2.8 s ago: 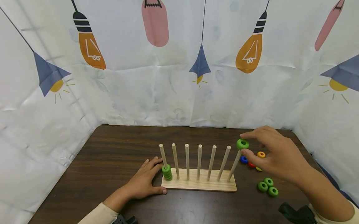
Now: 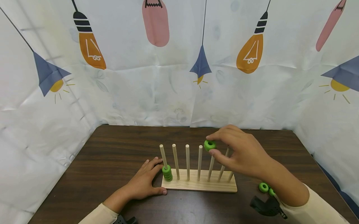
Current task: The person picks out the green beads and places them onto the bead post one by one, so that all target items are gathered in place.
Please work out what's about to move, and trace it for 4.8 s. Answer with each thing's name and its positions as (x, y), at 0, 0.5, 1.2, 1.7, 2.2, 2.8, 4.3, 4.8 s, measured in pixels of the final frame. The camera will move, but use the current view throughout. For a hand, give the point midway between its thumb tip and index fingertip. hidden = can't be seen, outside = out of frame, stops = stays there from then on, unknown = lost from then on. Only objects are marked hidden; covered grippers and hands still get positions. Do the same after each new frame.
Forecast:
green wooden bead: (210, 145) (204, 144) (196, 144) (191, 143) (184, 144) (177, 143) (160, 143) (166, 166)
right hand: (202, 147) (196, 147) (187, 147) (181, 146) (173, 146) (167, 145) (149, 146) (162, 143)

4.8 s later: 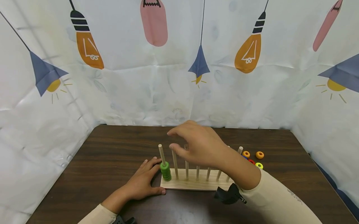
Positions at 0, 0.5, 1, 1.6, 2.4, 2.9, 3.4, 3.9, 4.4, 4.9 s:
green wooden bead: hidden hidden (271, 191) (271, 191) (271, 191) (271, 191) (274, 181) (263, 167) (259, 158) (254, 148)
right hand: (161, 143) (194, 135) (226, 131) (251, 150) (265, 192) (265, 198) (267, 187) (257, 171) (254, 163) (247, 153)

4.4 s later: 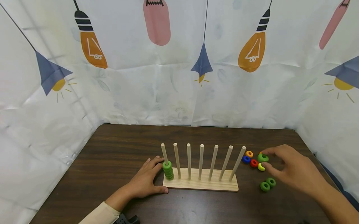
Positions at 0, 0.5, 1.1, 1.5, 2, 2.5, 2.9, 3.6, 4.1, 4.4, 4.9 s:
green wooden bead: (263, 158) (258, 148) (253, 144) (249, 143) (240, 143) (231, 144) (227, 145) (218, 145) (211, 144) (208, 145) (201, 145)
right hand: (257, 163) (250, 153) (246, 147) (242, 146) (233, 146) (223, 147) (219, 146) (210, 147) (203, 147) (200, 147) (193, 147)

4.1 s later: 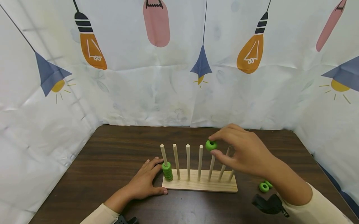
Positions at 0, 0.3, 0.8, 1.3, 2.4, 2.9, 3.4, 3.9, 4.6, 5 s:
green wooden bead: (211, 145) (207, 146) (200, 145) (193, 144) (180, 144) (172, 143) (164, 143) (166, 162) stops
right hand: (203, 147) (199, 147) (192, 148) (185, 148) (171, 147) (163, 146) (155, 146) (154, 147) (199, 143) (223, 144)

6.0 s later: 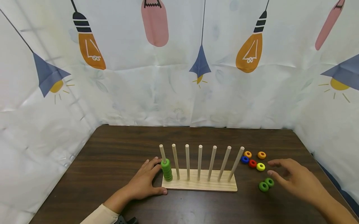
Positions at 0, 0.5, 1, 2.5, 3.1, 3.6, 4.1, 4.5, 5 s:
green wooden bead: (269, 182) (269, 182) (270, 181) (259, 155) (257, 149) (254, 146) (250, 145) (244, 145) (235, 145)
right hand: (261, 171) (261, 185) (262, 184) (250, 158) (247, 151) (242, 147) (239, 146) (231, 144) (223, 144)

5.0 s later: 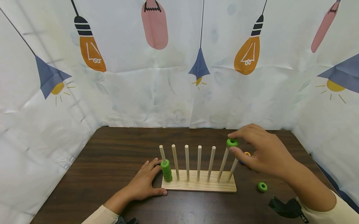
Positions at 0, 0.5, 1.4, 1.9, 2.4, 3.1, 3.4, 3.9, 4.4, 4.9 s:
green wooden bead: (232, 143) (226, 144) (213, 144) (206, 144) (199, 145) (190, 143) (185, 144) (177, 144) (170, 144) (163, 145)
right hand: (222, 144) (216, 145) (203, 146) (195, 146) (190, 147) (179, 146) (174, 146) (166, 146) (158, 147) (151, 147)

